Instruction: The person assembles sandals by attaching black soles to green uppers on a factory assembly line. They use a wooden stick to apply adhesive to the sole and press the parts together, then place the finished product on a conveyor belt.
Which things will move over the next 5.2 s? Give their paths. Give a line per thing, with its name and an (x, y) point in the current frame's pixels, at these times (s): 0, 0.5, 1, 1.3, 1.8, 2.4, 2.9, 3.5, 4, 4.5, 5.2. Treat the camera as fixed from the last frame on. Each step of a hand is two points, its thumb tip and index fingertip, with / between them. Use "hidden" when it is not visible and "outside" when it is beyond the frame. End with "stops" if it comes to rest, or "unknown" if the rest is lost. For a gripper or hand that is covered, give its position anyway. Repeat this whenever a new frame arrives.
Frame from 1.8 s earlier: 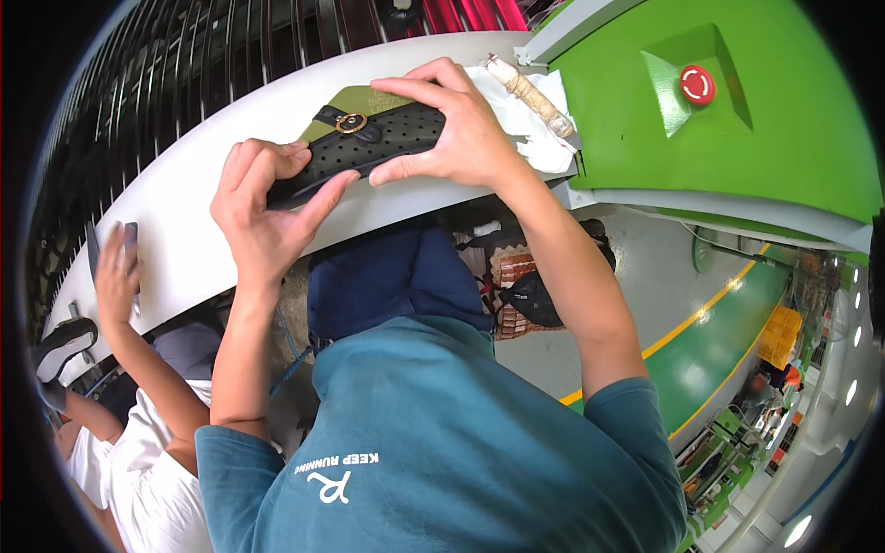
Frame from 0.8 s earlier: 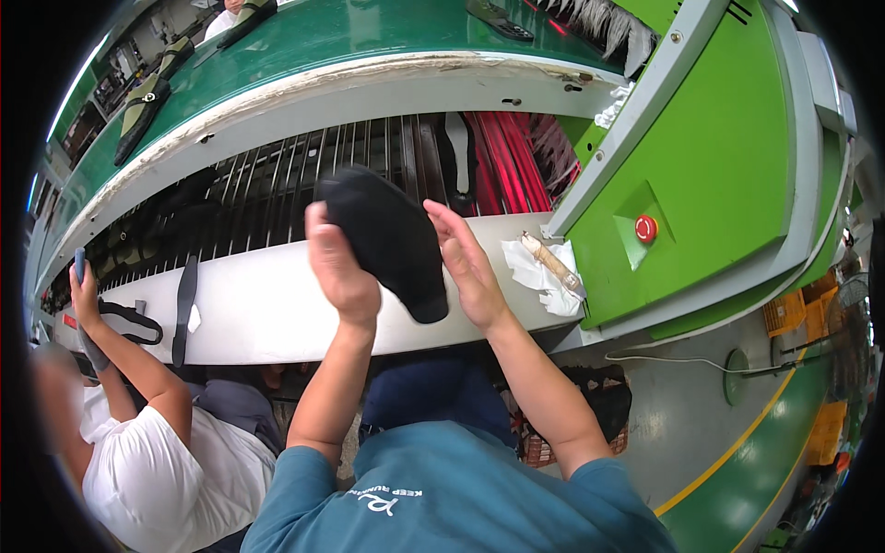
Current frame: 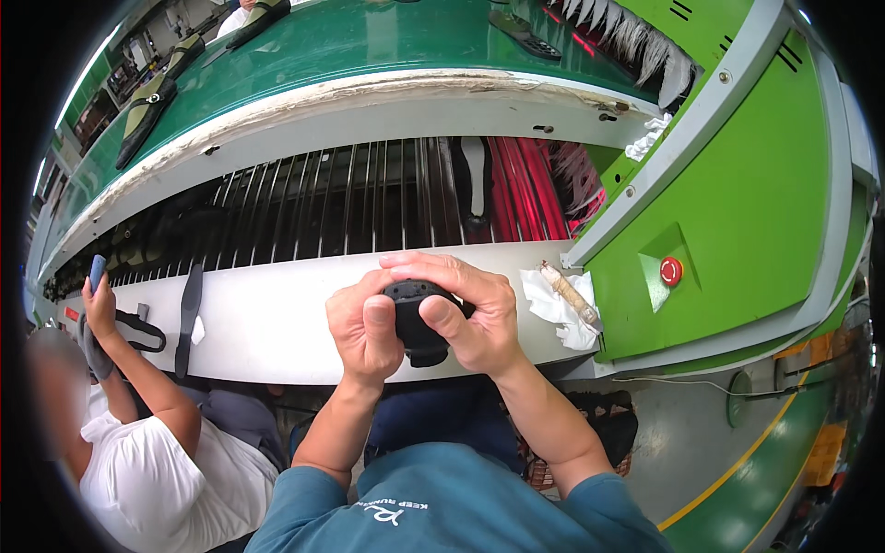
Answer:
black polka-dot shoe with sole on green last: (419, 318) (418, 319) (420, 290) (473, 287) (460, 298) (393, 344) (384, 341) (213, 17) (316, 39) (267, 47) (266, 55)
left hand: (380, 299)/(409, 267) (380, 301)/(404, 277) (394, 309)/(389, 242) (436, 372)/(383, 296) (406, 375)/(371, 306) (398, 386)/(379, 345) (335, 374)/(314, 332) (186, 55)/(188, 41) (314, 61)/(292, 34) (252, 47)/(229, 59) (572, 222)/(583, 200)
right hand: (422, 311)/(398, 271) (398, 307)/(390, 273) (426, 240)/(414, 230) (589, 213)/(532, 204) (597, 225)/(552, 200) (428, 373)/(411, 287) (441, 310)/(445, 262) (571, 54)/(599, 58) (570, 62)/(595, 58) (571, 65)/(591, 55) (604, 58)/(598, 45)

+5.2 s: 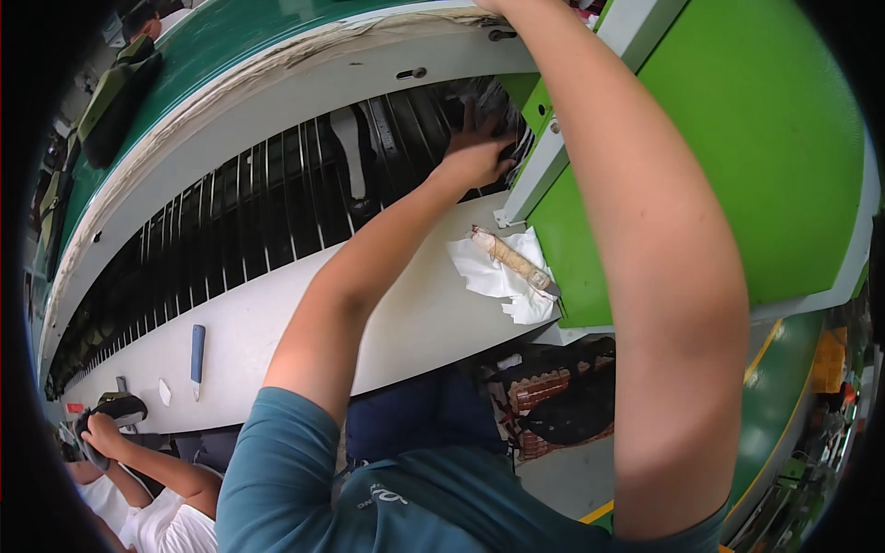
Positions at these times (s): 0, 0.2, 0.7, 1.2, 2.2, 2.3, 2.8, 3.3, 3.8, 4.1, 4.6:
black shoe upper on green last: (477, 122) (472, 123) (382, 186) (334, 280) hidden hidden hidden (391, 312) (354, 315) (321, 344) (337, 347)
black rubber sole: hidden hidden outside outside (325, 378) (330, 386) (338, 361) (459, 293) (452, 329) (415, 363) (423, 368)
left hand: (506, 164)/(515, 135) (493, 155)/(501, 128) (352, 181)/(355, 173) (373, 355)/(379, 346) (150, 416)/(248, 367) (158, 427)/(252, 367) (195, 332)/(314, 303) (440, 244)/(411, 208) (374, 303)/(346, 242) (339, 349)/(337, 283) (335, 344)/(358, 288)
right hand: outside outside outside outside (384, 431)/(368, 376) (381, 437)/(365, 376) (372, 407)/(354, 376) (464, 312)/(450, 287) (454, 374)/(437, 348) (418, 403)/(405, 368) (428, 401)/(418, 362)

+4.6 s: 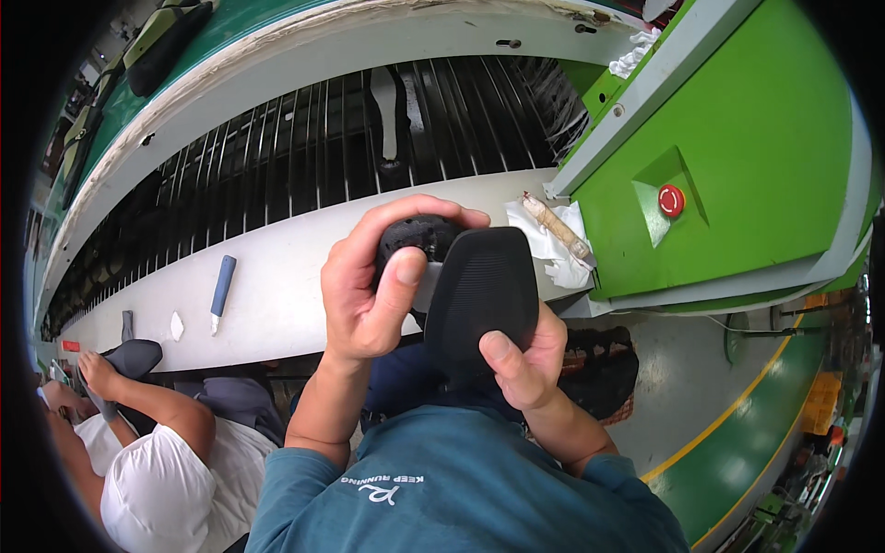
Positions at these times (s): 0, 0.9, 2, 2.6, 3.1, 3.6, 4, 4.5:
black shoe upper on green last: (418, 256) (429, 263) (451, 252) (442, 228) (474, 236) (477, 235) (473, 231) (484, 258)
black rubber sole: (480, 307) (505, 296) stops
wrapped wooden stick tool with metal tip: (556, 227) (567, 211) (651, 207) (497, 124) (600, 143) (620, 149) (516, 124) (627, 151)
left hand: (421, 248)/(447, 202) (449, 250)/(444, 203) (476, 252)/(479, 196) (466, 197)/(462, 156) (504, 218)/(501, 168) (482, 227)/(498, 181) (486, 221)/(499, 180) (480, 224)/(487, 186)
right hand: (487, 336)/(478, 297) (553, 216)/(559, 192) (821, 253)/(675, 244) (580, 93)/(488, 110) (775, 115)/(642, 114) (771, 162)/(683, 108) (682, 192)/(454, 202) outside/(530, 84)

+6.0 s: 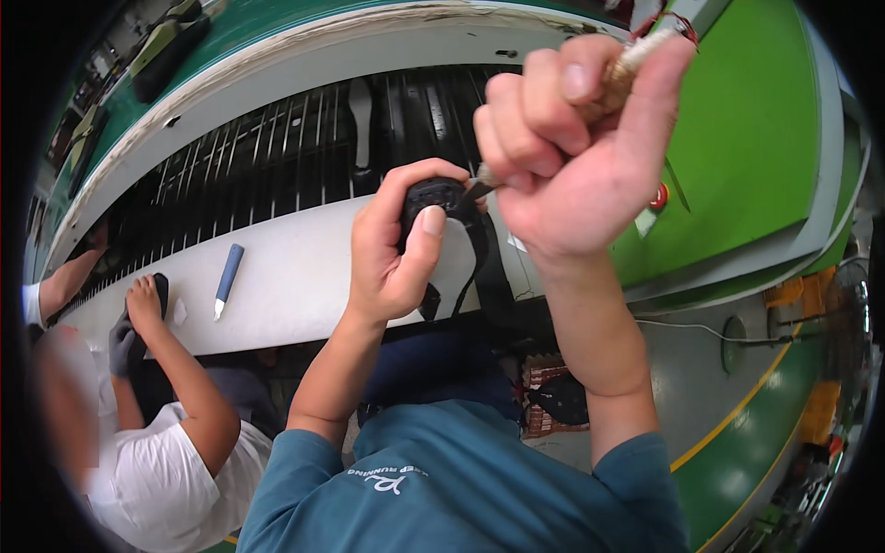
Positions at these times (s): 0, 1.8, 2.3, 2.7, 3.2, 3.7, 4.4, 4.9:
black shoe upper on green last: (437, 235) (460, 232) (460, 286) (434, 238) (454, 243) (431, 228) (429, 244) (412, 228)
black rubber sole: (491, 276) (491, 276) (491, 276) (491, 276) hidden hidden (524, 233) (465, 294)
wrapped wooden stick tool with metal tip: (574, 111) (532, 78) (383, 98) (540, 173) (544, 194) (548, 215) stops
left hand: (438, 209)/(453, 171) (480, 212)/(472, 173) (475, 225)/(482, 198) (444, 204)/(446, 160) (479, 234)/(487, 201) (462, 228)/(468, 193) (441, 224)/(457, 198) (369, 225)/(428, 174)
right hand: (707, 69)/(589, 93) (566, 2)/(474, 85) (327, 106)/(383, 120) (526, 155)/(529, 153) (498, 211)/(498, 180) (473, 203)/(475, 189) (584, 196)/(569, 169) (469, 268)/(470, 277)

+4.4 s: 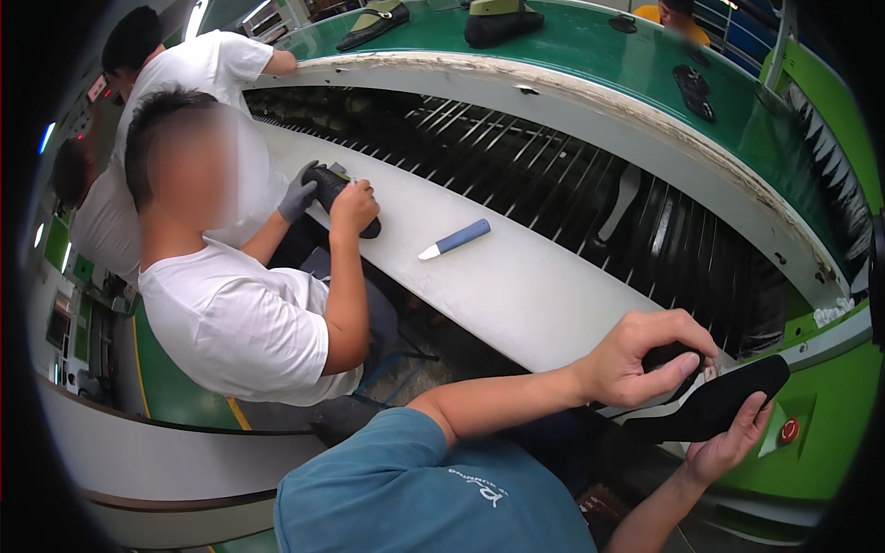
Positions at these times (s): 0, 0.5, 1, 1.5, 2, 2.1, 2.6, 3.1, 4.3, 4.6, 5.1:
black shoe upper on green last: (668, 371) (671, 353) (694, 368) (692, 353) (690, 346) (690, 345) (685, 347) (682, 352) (681, 360) (681, 363) (674, 386)
black rubber sole: (712, 404) (656, 414) (650, 413) (660, 393) (664, 387) (664, 387) (656, 391) (652, 395) (660, 403) (659, 407) (647, 423)
left hand: (686, 364)/(706, 354) (664, 337)/(695, 318) (686, 372)/(704, 346) (658, 301)/(710, 326) (656, 290)/(711, 319) (654, 289)/(709, 319) (646, 296)/(702, 325) (650, 311)/(699, 331) (677, 368)/(698, 336) (677, 372)/(698, 341) (676, 392)/(695, 370)
right hand: (754, 401)/(758, 373) (670, 402)/(660, 407) (668, 404)/(660, 407) (676, 386)/(670, 391) (678, 383)/(675, 385) (678, 383)/(675, 384) (673, 381)/(666, 392) (667, 386)/(662, 391) (669, 391)/(661, 397) (668, 396)/(661, 401) (659, 413)/(656, 424)

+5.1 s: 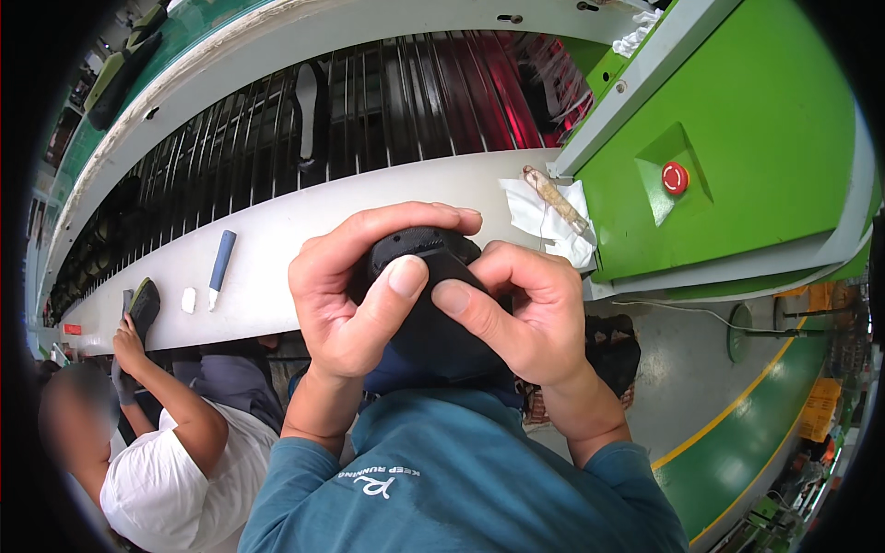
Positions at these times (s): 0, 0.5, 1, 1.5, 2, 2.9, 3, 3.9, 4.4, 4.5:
black shoe upper on green last: (415, 256) (411, 275) (400, 217) (417, 215) (435, 220) (428, 211) (428, 210) (370, 268) (374, 282) (380, 283)
black rubber sole: (436, 315) (436, 321) (439, 210) (451, 191) (480, 184) (474, 184) (473, 184) (383, 304) (382, 324) (387, 326)
left hand: (413, 266)/(440, 212) (438, 287)/(449, 232) (336, 129)/(434, 125) (366, 105)/(438, 118) (415, 95)/(467, 114) (388, 105)/(446, 110) (391, 108)/(443, 109) (320, 306)/(342, 243) (333, 324)/(339, 273) (344, 323)/(351, 272)
right hand: (439, 295)/(459, 301) (439, 310)/(464, 307) (404, 169)/(444, 181) (420, 131)/(446, 150) (452, 112)/(476, 134) (434, 163)/(445, 129) (433, 165)/(445, 131) (383, 298)/(410, 275) (383, 305)/(428, 301) (389, 311)/(441, 298)

